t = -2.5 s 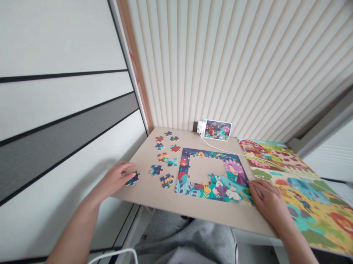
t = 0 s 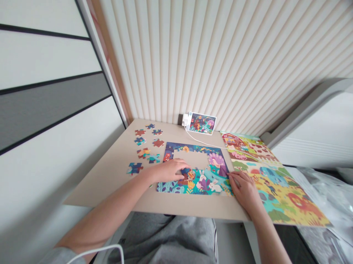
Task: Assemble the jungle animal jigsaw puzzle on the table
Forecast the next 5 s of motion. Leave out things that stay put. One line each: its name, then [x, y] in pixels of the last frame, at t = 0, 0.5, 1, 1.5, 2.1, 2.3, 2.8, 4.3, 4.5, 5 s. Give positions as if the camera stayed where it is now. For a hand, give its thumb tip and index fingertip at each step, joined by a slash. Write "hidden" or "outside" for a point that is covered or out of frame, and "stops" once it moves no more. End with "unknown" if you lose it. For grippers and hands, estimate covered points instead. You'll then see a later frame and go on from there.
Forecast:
blue and orange puzzle piece: [188, 174] [188, 174] [187, 174] [185, 167] [156, 146] [147, 145] hidden [148, 150] stops
brown puzzle piece: [158, 143] [158, 143] [158, 143] [158, 143] [158, 143] [158, 143] [160, 143] [184, 169] [184, 171] [186, 175]
left hand: [184, 178]/[192, 171] [182, 175]/[193, 172] [184, 180]/[189, 170] [184, 172]/[188, 163] [158, 152]/[159, 144] [155, 148]/[152, 142] [162, 146]/[162, 139] [186, 163]/[189, 163] [187, 166]/[190, 164] [191, 169]/[193, 169]

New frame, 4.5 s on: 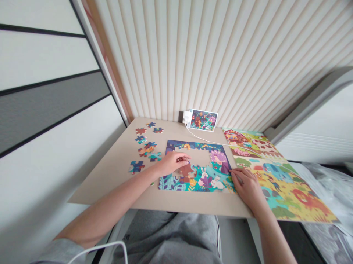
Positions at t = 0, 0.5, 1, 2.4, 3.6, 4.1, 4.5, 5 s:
brown puzzle piece: [185, 169] [187, 172] [188, 171] [188, 172] [153, 153] stops
left hand: [189, 163]/[191, 161] [193, 166]/[195, 166] [186, 170]/[192, 167] [187, 179]/[191, 170] [146, 132]/[138, 131] stops

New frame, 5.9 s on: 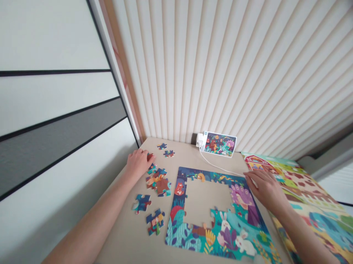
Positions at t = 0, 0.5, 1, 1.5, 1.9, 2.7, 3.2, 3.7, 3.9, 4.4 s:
dark blue patterned puzzle piece: [169, 153] [169, 153] [169, 153] [169, 153] [169, 153] [169, 153] [171, 154] [187, 171] [194, 183] [195, 185]
left hand: [154, 155]/[148, 156] [146, 161]/[141, 164] [151, 168]/[149, 166] [157, 165]/[154, 166] [158, 164]/[156, 165] [170, 156]/[168, 150] [169, 156]/[172, 150] [185, 176]/[187, 165] [193, 190]/[194, 176] [183, 177]/[185, 171]
right hand: [248, 179]/[245, 176] [249, 184]/[245, 181] [248, 186]/[244, 183] [246, 190]/[241, 185] [247, 192]/[242, 186] [245, 187]/[239, 185] [243, 186]/[239, 184] [243, 188]/[238, 185] [242, 187]/[237, 184] [235, 190]/[229, 186]

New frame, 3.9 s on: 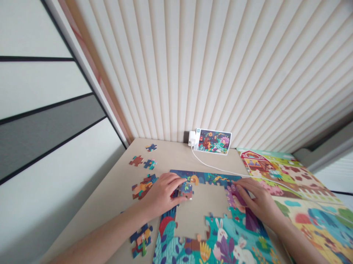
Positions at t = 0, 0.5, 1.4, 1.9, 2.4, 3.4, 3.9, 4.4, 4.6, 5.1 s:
reddish-brown puzzle piece with teal tip: [136, 161] [136, 161] [136, 161] [136, 161] [136, 161] [136, 161] [136, 161] [136, 162] [148, 160] [185, 205]
left hand: [185, 197]/[186, 180] [173, 183]/[176, 176] [171, 188]/[180, 182] [171, 190]/[181, 186] [171, 191]/[181, 185] [172, 190]/[179, 186] [139, 164]/[138, 157] [140, 164]/[139, 158] [150, 166]/[150, 157] [187, 220]/[187, 202]
right hand: [239, 189]/[233, 186] [231, 194]/[224, 189] [192, 195]/[189, 193] [189, 196]/[186, 194] [191, 195]/[187, 193] [194, 198]/[187, 194] [235, 182]/[231, 175] [236, 186]/[231, 181] [235, 187]/[230, 182] [231, 188]/[225, 183]

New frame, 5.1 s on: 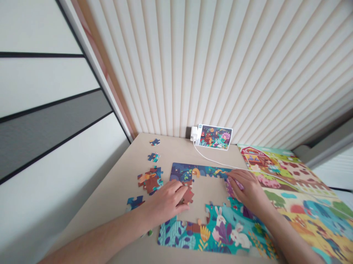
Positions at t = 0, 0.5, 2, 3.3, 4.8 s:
brown puzzle piece: [152, 183] hidden hidden [153, 183] [185, 213]
left hand: [188, 208]/[189, 192] [178, 199]/[181, 179] [178, 198]/[179, 195] [154, 193]/[156, 179] [175, 213]/[179, 214]
right hand: [230, 180]/[225, 176] [192, 211]/[191, 200] [198, 200]/[192, 198] [219, 181]/[214, 180] [196, 224]/[191, 218]

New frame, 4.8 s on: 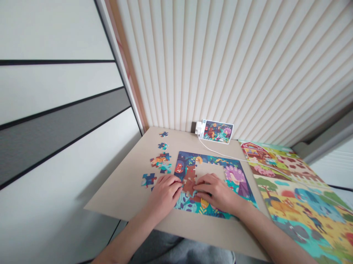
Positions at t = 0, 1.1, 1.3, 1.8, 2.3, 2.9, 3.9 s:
left hand: [180, 187]/[184, 188] [184, 196]/[187, 186] [183, 195]/[188, 185] [184, 191]/[188, 181] [182, 189]/[187, 182] [182, 190]/[187, 185] [189, 201]/[197, 191]
right hand: [198, 195]/[194, 191] [195, 198]/[192, 197] [195, 195]/[192, 194] [195, 190]/[192, 190] [196, 191]/[192, 191] [197, 194]/[193, 195] [216, 176]/[210, 174]

